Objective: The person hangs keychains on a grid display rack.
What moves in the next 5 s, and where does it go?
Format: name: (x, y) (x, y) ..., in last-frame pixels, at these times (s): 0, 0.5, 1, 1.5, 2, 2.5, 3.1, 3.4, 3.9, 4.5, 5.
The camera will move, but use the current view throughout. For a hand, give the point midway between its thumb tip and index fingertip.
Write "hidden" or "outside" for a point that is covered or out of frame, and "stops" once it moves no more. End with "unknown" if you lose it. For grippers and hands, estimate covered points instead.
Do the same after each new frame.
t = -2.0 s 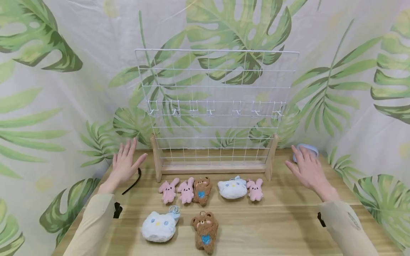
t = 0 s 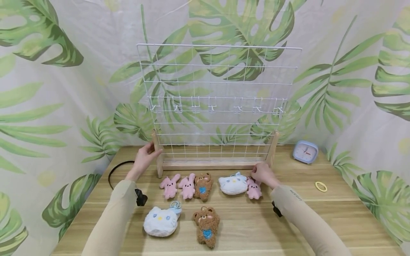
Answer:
pink bunny plush keychain: (254, 188) (253, 189) (253, 188) (254, 190) (254, 190) (253, 185) (248, 172) (238, 166) (214, 156) (188, 139) (172, 133)
right hand: (245, 175) (246, 177) (246, 172) (244, 167) (244, 165) (248, 162) (243, 152) (232, 145) (208, 134) (180, 115) (163, 106)

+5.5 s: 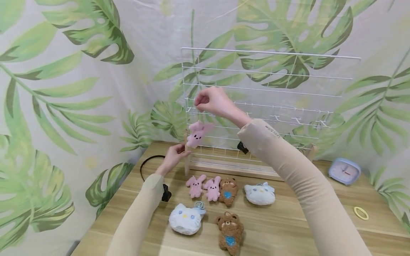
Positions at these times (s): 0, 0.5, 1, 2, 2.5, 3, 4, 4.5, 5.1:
right hand: (189, 107) (183, 108) (179, 107) (183, 108) (184, 106) (185, 106) (244, 157) (259, 178) (257, 183)

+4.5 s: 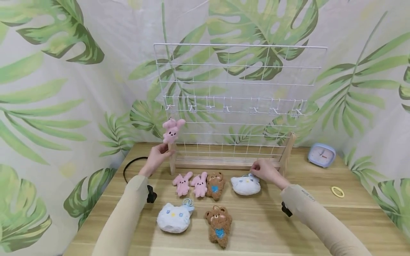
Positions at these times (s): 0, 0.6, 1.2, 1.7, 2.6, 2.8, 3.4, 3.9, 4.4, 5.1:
white cat plush keychain: (245, 186) (245, 185) (245, 186) (244, 187) (245, 189) (246, 189) (247, 188) (246, 179) (239, 163) (215, 150)
right hand: (243, 170) (241, 175) (244, 175) (243, 170) (241, 167) (241, 167) (241, 168) (240, 159) (232, 141) (205, 127)

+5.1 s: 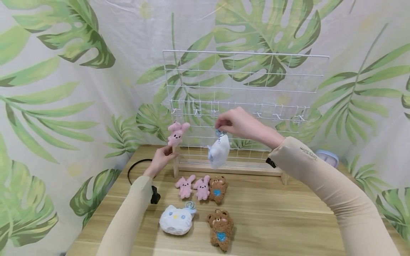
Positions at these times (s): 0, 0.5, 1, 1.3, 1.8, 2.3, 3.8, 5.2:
white cat plush keychain: (219, 151) (200, 148) (187, 142) (193, 137) (195, 135) (196, 135) stops
right hand: (210, 130) (191, 125) (179, 119) (181, 115) (185, 113) (187, 112) (193, 111) (211, 169)

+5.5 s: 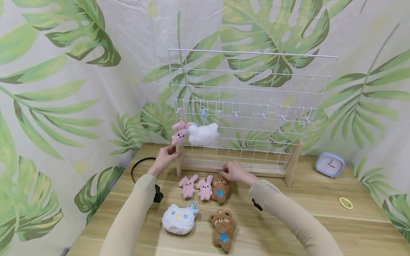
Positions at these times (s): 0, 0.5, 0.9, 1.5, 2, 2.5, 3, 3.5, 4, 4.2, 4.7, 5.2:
brown bear plush keychain: (221, 190) (221, 190) (221, 191) (222, 190) (223, 184) (227, 168) (233, 147) (224, 130) (223, 128) (222, 127) (222, 132) (221, 135)
right hand: (215, 174) (215, 176) (214, 177) (214, 174) (216, 168) (221, 155) (227, 133) (217, 115) (215, 115) (215, 116) (216, 120) (214, 116)

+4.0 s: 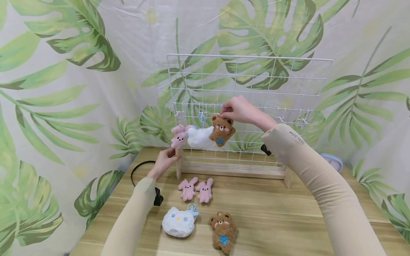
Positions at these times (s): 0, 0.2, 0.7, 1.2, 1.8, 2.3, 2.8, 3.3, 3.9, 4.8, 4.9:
right hand: (214, 117) (214, 118) (214, 122) (213, 118) (218, 126) (210, 168) (206, 177) (200, 179) (201, 182) stops

